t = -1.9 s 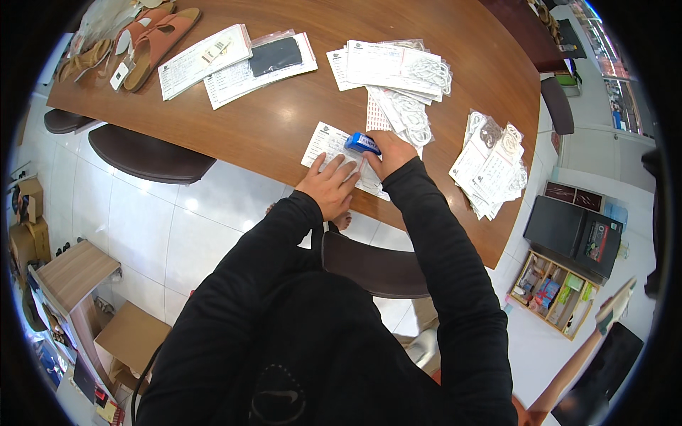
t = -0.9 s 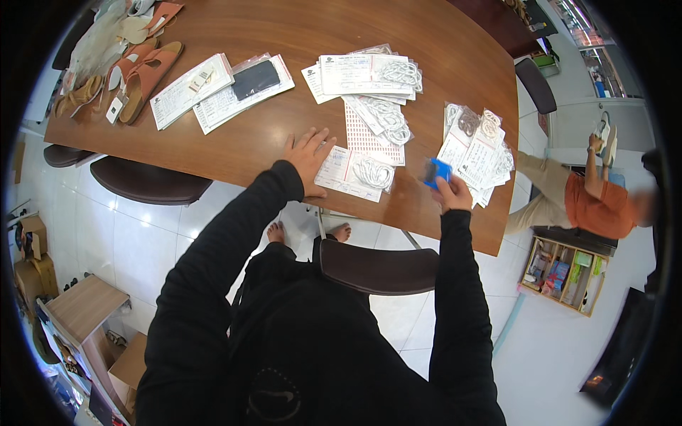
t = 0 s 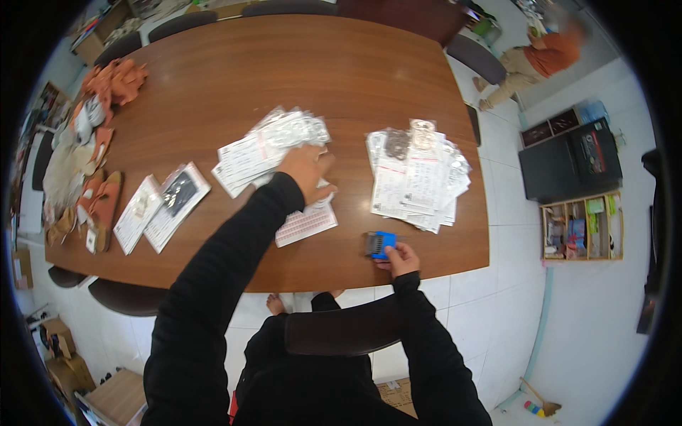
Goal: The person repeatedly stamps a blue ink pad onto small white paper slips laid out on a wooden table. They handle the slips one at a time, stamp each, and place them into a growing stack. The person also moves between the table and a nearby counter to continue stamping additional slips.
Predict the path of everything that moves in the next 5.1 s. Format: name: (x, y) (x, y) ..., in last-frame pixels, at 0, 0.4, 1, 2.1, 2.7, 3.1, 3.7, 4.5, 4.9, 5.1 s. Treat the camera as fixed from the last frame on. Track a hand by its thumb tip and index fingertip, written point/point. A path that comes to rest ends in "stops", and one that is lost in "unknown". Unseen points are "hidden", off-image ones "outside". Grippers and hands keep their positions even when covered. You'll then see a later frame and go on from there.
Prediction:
blue self-inking stamp: (380, 246) (385, 251) (373, 244) (287, 249) (312, 226) (298, 220) (260, 239) (261, 241) (386, 227) (396, 237)
paper slip with bagged cream cord: (423, 168) (423, 161) (393, 171) (249, 266) (253, 264) (258, 261) (250, 263) (248, 262) (266, 262) (269, 264)
left hand: (331, 192)/(327, 153) (425, 203)/(397, 162) (368, 189)/(368, 180) (268, 283)/(266, 264) (269, 281)/(266, 262) (279, 290)/(280, 273) (279, 293)/(281, 276) (283, 292)/(282, 274) (251, 280)/(243, 240) (250, 287)/(244, 246)
right hand: (387, 247)/(388, 243) (378, 253)/(380, 247) (380, 247)/(382, 242) (297, 256)/(293, 243) (315, 237)/(319, 217) (303, 231)/(308, 208) (267, 246)/(264, 230) (270, 246)/(268, 231) (382, 231)/(389, 226) (399, 238)/(401, 239)

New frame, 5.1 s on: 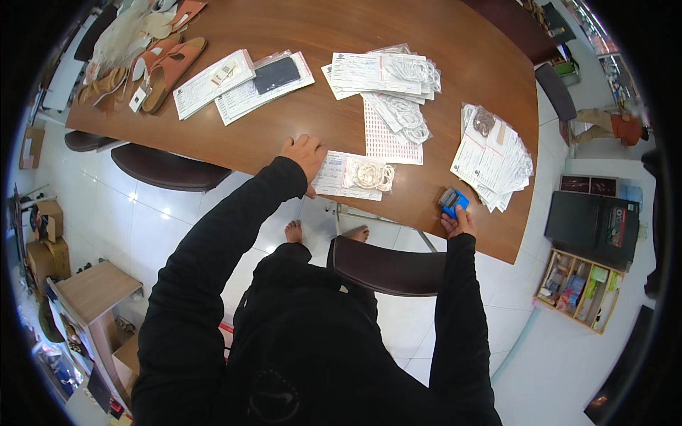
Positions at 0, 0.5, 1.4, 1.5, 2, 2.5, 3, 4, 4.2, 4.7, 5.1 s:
blue self-inking stamp: (454, 202) (446, 207) (438, 211) (438, 211) (436, 209) (432, 208) (428, 207) (431, 218) (433, 222) (418, 199) (397, 188)
paper slip with bagged cream cord: (347, 175) (375, 118) (382, 64) stops
paper slip with bagged tan strip: hidden hidden (501, 152) (501, 152) (501, 152) (507, 146) (543, 151) (358, 178) (357, 178) (356, 173) (353, 173)
left hand: (309, 195)/(322, 151) (332, 141)/(342, 93) (408, 136)/(422, 117) (432, 148)/(438, 128) (468, 171)/(455, 127) (488, 189)/(481, 143) (505, 151)/(507, 146) (312, 201)/(327, 175) stops
right hand: (457, 204)/(456, 207) (453, 209)/(451, 211) (445, 214)/(442, 212) (443, 213)/(441, 212) (439, 212)/(438, 211) (435, 212)/(436, 210) (433, 210)/(432, 208) (435, 221)/(435, 222) (438, 224)/(437, 226) (416, 210)/(428, 202) (399, 198)/(408, 182)

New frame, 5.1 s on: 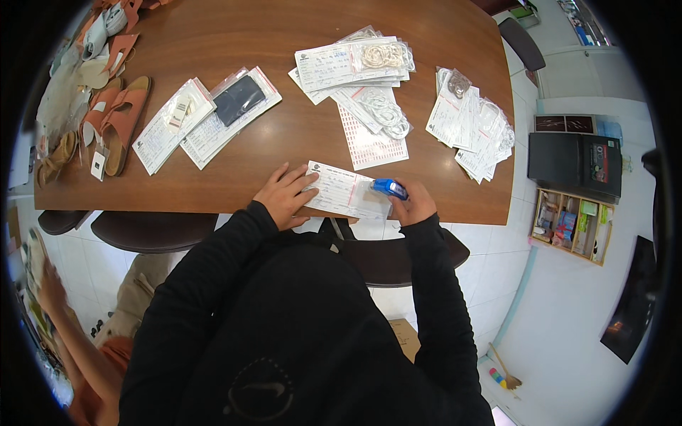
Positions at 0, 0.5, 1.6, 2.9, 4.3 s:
blue self-inking stamp: (389, 189) (372, 179) (384, 183) (386, 184) (357, 180)
right hand: (392, 198)/(398, 181) (379, 187)/(381, 170) (388, 192)/(390, 176) (390, 193)/(393, 177) (360, 190)/(365, 172)

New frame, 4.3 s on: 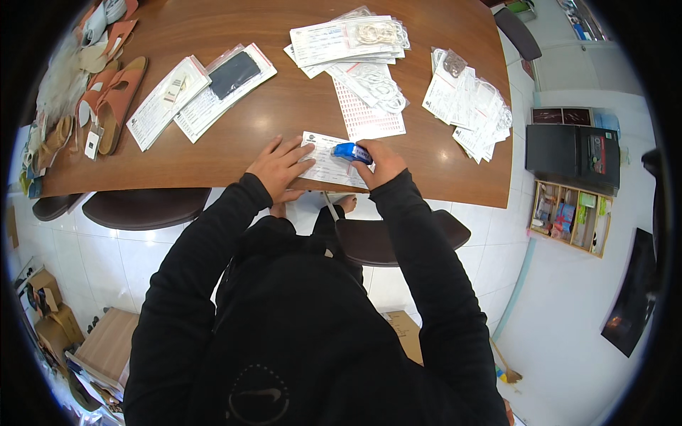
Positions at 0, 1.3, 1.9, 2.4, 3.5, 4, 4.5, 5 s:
blue self-inking stamp: (353, 153) (343, 162) (445, 170) (442, 224) (436, 225) stops
paper slip with bagged tan strip: (337, 162) (342, 160) (352, 164) (347, 181) (360, 37) (360, 24) (352, 45) (352, 45)
paper slip with bagged brown cord: (445, 86) (445, 86) (445, 86) (445, 86) (445, 86) (445, 86) (446, 80) (434, 76)
stack of paper slips with bagged samples: (346, 45) (346, 45) (346, 45) (346, 45) (364, 44) (368, 35) (353, 44) (353, 44)
left hand: (298, 191)/(312, 162) (300, 192)/(313, 163) (316, 183)/(324, 132) (308, 201)/(319, 159) (327, 66)/(325, 17) (338, 63)/(325, 16) (445, 119)/(426, 72) (431, 114)/(410, 70)
right hand: (356, 163)/(361, 145) (348, 169)/(350, 155) (442, 174)/(450, 169) (437, 230)/(449, 226) (431, 232)/(445, 226) stops

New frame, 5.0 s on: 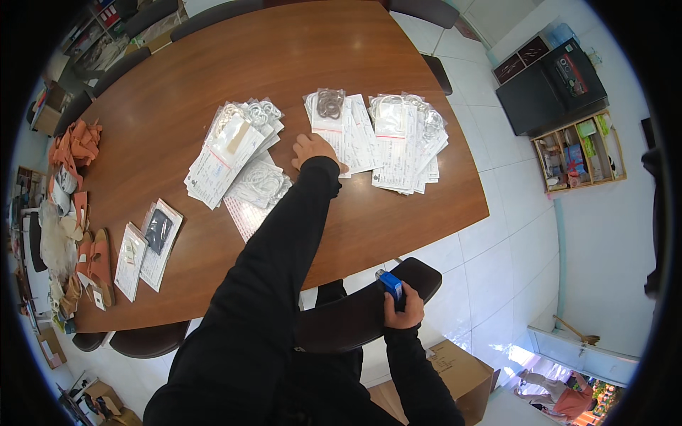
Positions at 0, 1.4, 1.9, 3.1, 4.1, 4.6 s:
blue self-inking stamp: (391, 285) (273, 257) (280, 249) (358, 238) hidden hidden
paper slip with bagged brown cord: (328, 128) (245, 269) (247, 268) (260, 266) (450, 248) (396, 262)
left hand: (347, 170)/(305, 135) (270, 298)/(268, 272) (268, 297)/(266, 273) (279, 273)/(267, 238) (453, 246)/(434, 184) (389, 267)/(378, 207)
right hand: (389, 295)/(404, 283) (282, 264)/(275, 249) (292, 256)/(290, 238) (359, 242)/(368, 228) (357, 248)/(363, 243) (360, 249)/(363, 243)

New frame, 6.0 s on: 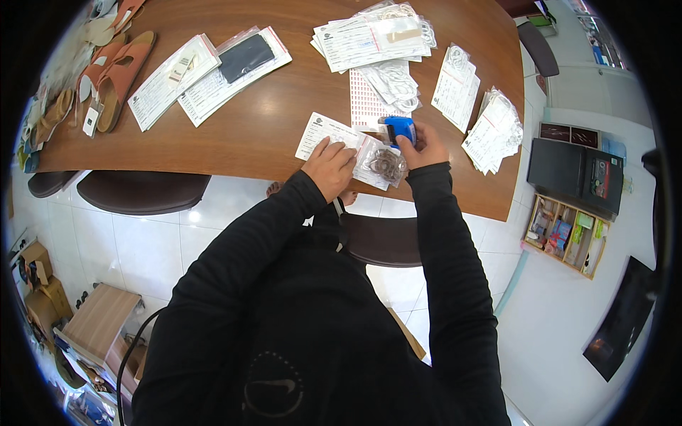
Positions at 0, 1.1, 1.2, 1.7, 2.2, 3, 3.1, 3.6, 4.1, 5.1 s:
blue self-inking stamp: (400, 131) (356, 140) (355, 139) (448, 190) (436, 225) (430, 227) (429, 228) (430, 227) (440, 189) (392, 149)
paper slip with bagged brown cord: (350, 151) (337, 147) (335, 145) (358, 156) (351, 177) (356, 25) stops
paper slip with bagged white cord: (452, 83) (452, 83) (452, 83) (452, 83) (452, 83) (453, 75) (447, 74) (462, 53) (335, 158) (327, 144)
left hand: (348, 174)/(354, 160) (347, 185)/(353, 165) (348, 180)/(352, 166) (313, 176)/(345, 125) (312, 196)/(334, 151) (456, 112)/(440, 69) (453, 111)/(439, 69) (454, 80)/(449, 77) (295, 176)/(314, 161) (351, 170)/(351, 161)
right hand: (396, 139)/(408, 126) (362, 150)/(364, 135) (359, 149)/(362, 134) (445, 193)/(454, 187) (430, 230)/(443, 227) (425, 232)/(439, 229) (424, 234)/(439, 229) (425, 233)/(439, 229) (435, 198)/(449, 189) (393, 158)/(401, 144)

